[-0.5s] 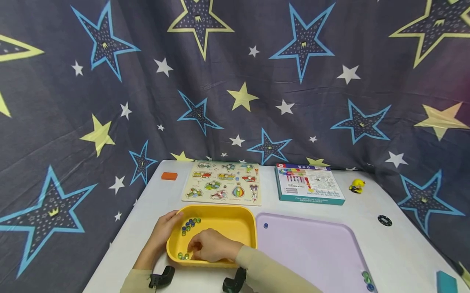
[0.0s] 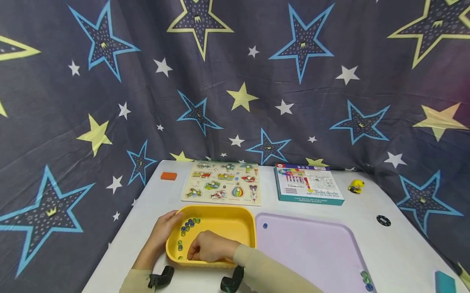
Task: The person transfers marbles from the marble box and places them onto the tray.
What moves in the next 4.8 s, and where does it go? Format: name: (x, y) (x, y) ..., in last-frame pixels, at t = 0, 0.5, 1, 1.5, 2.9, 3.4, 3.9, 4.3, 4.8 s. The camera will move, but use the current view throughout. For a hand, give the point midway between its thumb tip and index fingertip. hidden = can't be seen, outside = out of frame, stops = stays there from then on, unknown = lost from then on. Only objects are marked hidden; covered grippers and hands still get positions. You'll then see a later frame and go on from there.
blue glass marble: hidden hidden (203, 236) (247, 211) (264, 223) (271, 227) (283, 234) stops
right hand: (197, 262) (196, 263) (208, 241) (251, 215) (270, 225) (263, 214) (209, 239) (194, 254) (193, 258)

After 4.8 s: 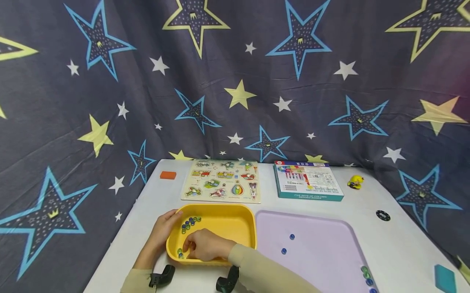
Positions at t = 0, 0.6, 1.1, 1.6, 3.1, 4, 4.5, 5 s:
green glass marble: hidden hidden (195, 251) (229, 223) (268, 220) (287, 241) stops
right hand: (193, 257) (200, 260) (203, 252) (234, 225) (274, 222) (200, 247) (193, 255) (195, 259)

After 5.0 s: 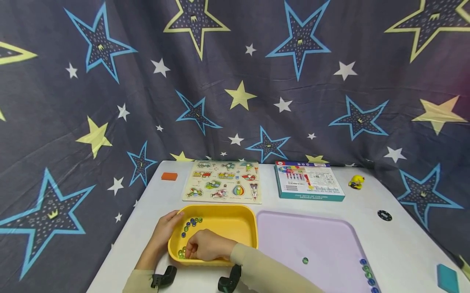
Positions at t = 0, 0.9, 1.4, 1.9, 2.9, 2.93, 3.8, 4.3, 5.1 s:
blue glass marble: hidden (217, 223) (259, 216) (272, 223) hidden hidden (296, 242) stops
right hand: (196, 260) (223, 225) (265, 217) (279, 224) (262, 219) (259, 220) (202, 251) (195, 259) (198, 261)

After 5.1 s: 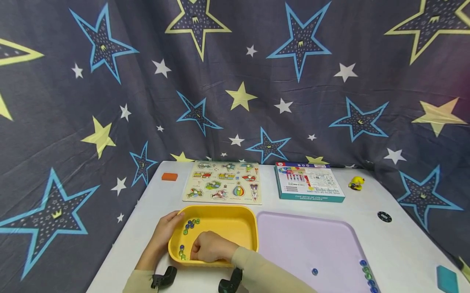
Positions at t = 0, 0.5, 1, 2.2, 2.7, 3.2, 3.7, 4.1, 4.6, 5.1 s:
blue glass marble: hidden (205, 233) (244, 212) (277, 221) (280, 226) (286, 232) (295, 243) stops
right hand: (199, 261) (212, 237) (247, 215) (283, 224) (284, 221) (259, 216) (214, 237) (201, 249) (193, 257) (193, 261)

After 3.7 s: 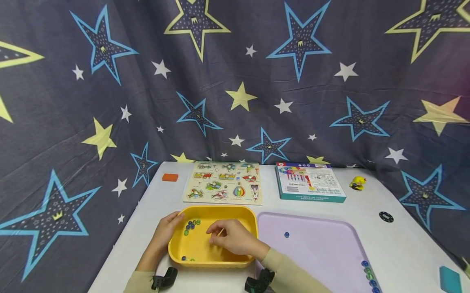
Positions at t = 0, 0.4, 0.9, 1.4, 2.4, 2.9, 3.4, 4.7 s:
green glass marble: hidden hidden hidden hidden (192, 253) (219, 228) (259, 214) (278, 221)
right hand: (215, 238) (201, 249) (193, 257) (194, 262) (202, 253) (223, 231) (263, 216) (285, 223)

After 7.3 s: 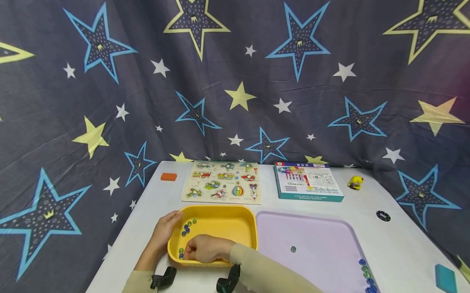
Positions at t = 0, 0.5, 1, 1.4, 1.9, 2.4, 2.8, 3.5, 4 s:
green glass marble: hidden hidden (218, 224) (263, 207) (276, 215) (274, 222) stops
right hand: (193, 261) (194, 260) (224, 227) (268, 209) (283, 216) (281, 223) (281, 224) (264, 216) (218, 243)

